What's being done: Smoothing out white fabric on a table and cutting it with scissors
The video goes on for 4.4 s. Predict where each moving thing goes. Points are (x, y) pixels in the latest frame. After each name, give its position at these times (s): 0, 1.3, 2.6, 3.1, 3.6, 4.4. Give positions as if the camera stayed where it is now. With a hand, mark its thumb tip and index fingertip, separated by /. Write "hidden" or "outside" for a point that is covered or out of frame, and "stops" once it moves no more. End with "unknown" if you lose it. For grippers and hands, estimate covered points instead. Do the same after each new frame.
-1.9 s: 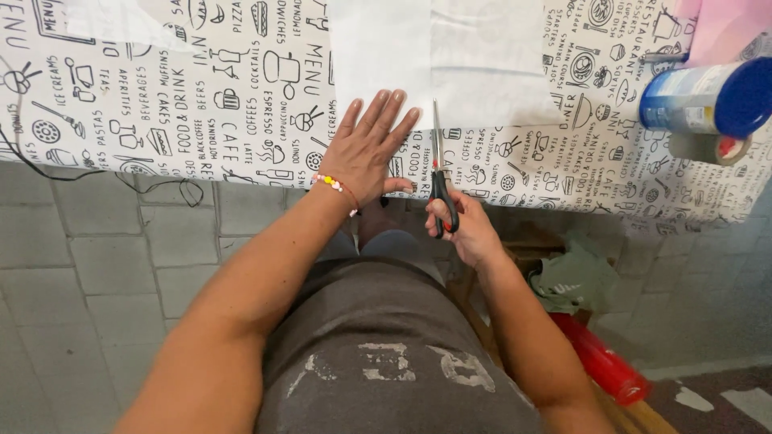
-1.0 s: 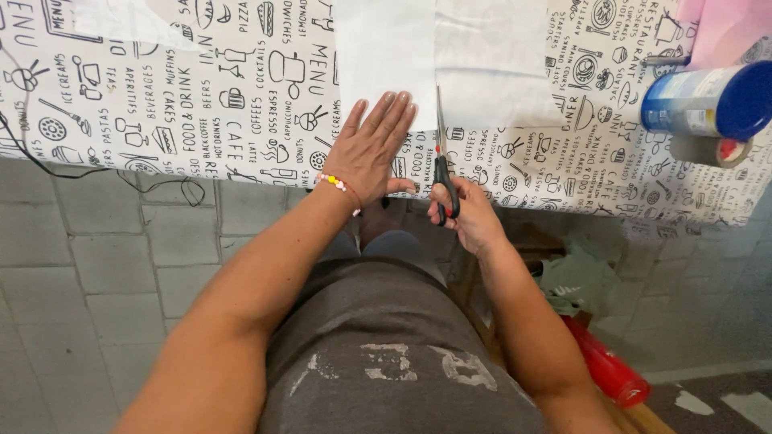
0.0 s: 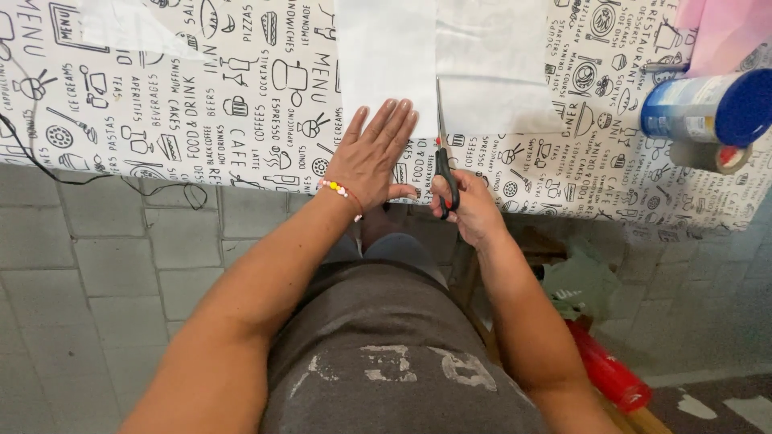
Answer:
black and red scissors: (443, 153) (441, 128) (440, 98) (441, 89) (442, 76) (442, 49)
right hand: (430, 177)/(433, 186) (432, 150)/(431, 165) (434, 120)/(430, 137) (432, 110)/(430, 129) (434, 96)/(432, 118) (434, 68)/(430, 95)

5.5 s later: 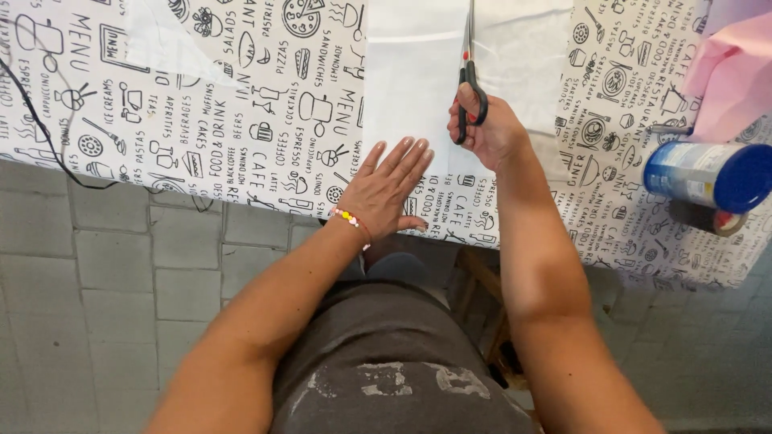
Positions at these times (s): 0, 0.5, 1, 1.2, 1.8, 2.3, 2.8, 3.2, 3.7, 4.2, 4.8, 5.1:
black and red scissors: (468, 66) (469, 58) (469, 51) (470, 40) (472, 31) (473, 20) (477, 2) outside outside outside (595, 116) (616, 149)
left hand: (432, 229)/(431, 154) (431, 229)/(431, 155) (428, 228)/(431, 153) (428, 228)/(431, 154) (427, 228)/(431, 154) (427, 227)/(432, 154) (428, 228)/(431, 154) (428, 228)/(431, 154) (428, 228)/(431, 154) (428, 229)/(432, 154) (431, 213)/(431, 151) (421, 177)/(424, 163)
right hand: (460, 82)/(453, 107) (460, 74)/(452, 101) (460, 69)/(458, 97) (464, 55)/(457, 87) (463, 44)/(459, 77) (462, 32)/(462, 65) (467, 12)/(464, 48) outside/(464, 40) outside/(464, 30) outside/(466, 27) (558, 144)/(577, 153) (593, 182)/(619, 186)

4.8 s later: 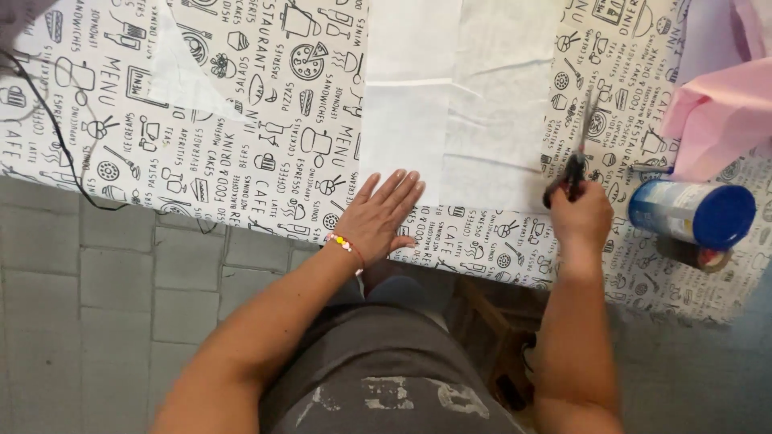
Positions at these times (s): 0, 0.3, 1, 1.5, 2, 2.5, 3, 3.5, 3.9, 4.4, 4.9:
black and red scissors: (577, 157) (599, 187) stops
large white fabric piece: (497, 96) (497, 96) (497, 96) (508, 107) (507, 149) (511, 148) (516, 88) (496, 90) (504, 81) (504, 93) (500, 90)
long white fabric strip: (408, 96) (408, 96) (412, 97) (408, 92) (409, 136) (403, 136) (415, 104) (415, 104) (435, 82) (435, 63) (436, 45)
left hand: (421, 243)/(422, 186) (413, 209)/(416, 196) (418, 196)/(418, 187) (412, 213)/(418, 199) (400, 299)/(402, 294) (396, 276)/(394, 275) (378, 96)/(381, 93) outside outside outside outside
right hand: (543, 182)/(561, 191) (579, 218)/(603, 222) (527, 208)/(542, 187) (498, 219)/(496, 221) (482, 308)/(471, 304) (460, 255)/(455, 252) (438, 111)/(449, 82) outside outside outside outside

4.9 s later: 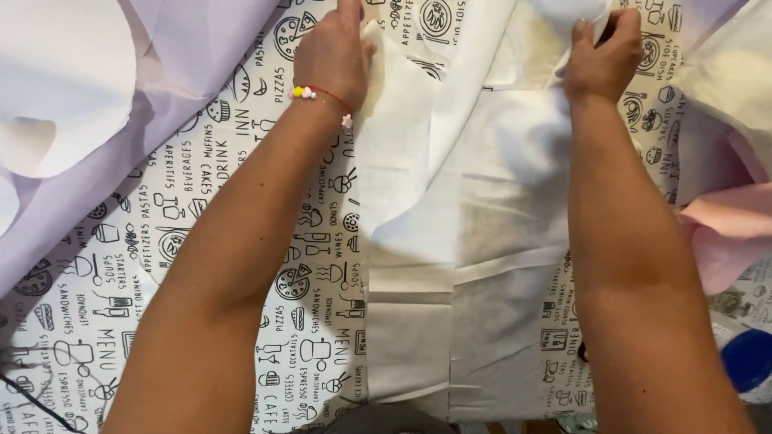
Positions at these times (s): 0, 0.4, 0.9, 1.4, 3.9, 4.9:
large white fabric piece: (489, 217) (488, 216) (488, 219) (472, 246) stops
long white fabric strip: (414, 229) (414, 229) (414, 229) (417, 233) (401, 269) (401, 269)
left hand: (361, 45)/(352, 19) (387, 31)/(356, 31) (401, 38)/(377, 61) (425, 88)/(437, 79) unknown
right hand: (582, 22)/(599, 27) (563, 32)/(591, 27) (555, 27)/(606, 8) (494, 122)/(496, 97) (438, 357)/(450, 324) (433, 392)/(443, 370)

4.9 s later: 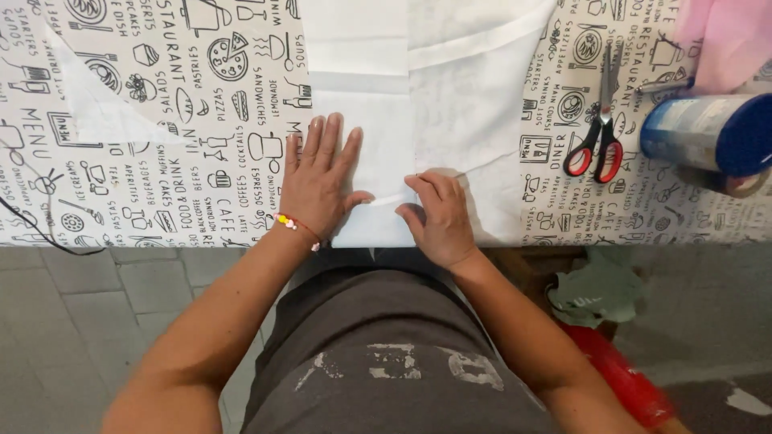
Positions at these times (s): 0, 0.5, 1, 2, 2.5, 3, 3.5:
large white fabric piece: (458, 90) (458, 90) (458, 90) (458, 90) (421, 122) (461, 51) (444, 35)
long white fabric strip: (359, 96) (367, 112) hidden hidden hidden hidden hidden
left hand: (375, 196)/(356, 133) (357, 154)/(346, 153) (24, 70)/outside (350, 246)/(327, 223) (388, 280)/(383, 276) (347, 43)/(381, 53) outside
right hand: (400, 208)/(409, 181) (411, 204)/(414, 179) (416, 205)/(417, 181) (446, 239)/(441, 225) (452, 246)/(438, 238) (445, 144)/(413, 91) (427, 100)/(433, 59)

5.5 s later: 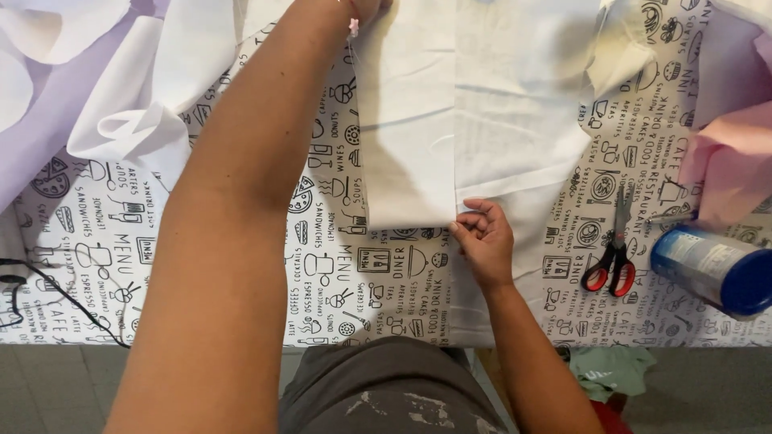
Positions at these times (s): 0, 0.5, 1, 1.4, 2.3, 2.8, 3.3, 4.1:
black and red scissors: (616, 245) (616, 245) (616, 245) (616, 245) (616, 245) (616, 245) (614, 242) (606, 222)
large white fabric piece: (476, 139) (471, 140) (467, 140) (464, 138) (469, 155) (482, 187) stops
right hand: (451, 225)/(468, 205) (455, 226)/(471, 208) (452, 225)/(464, 206) (455, 220)/(461, 202) (443, 217)/(449, 206) (452, 238)/(448, 220) (585, 284)/(597, 266) (595, 263)/(613, 261)

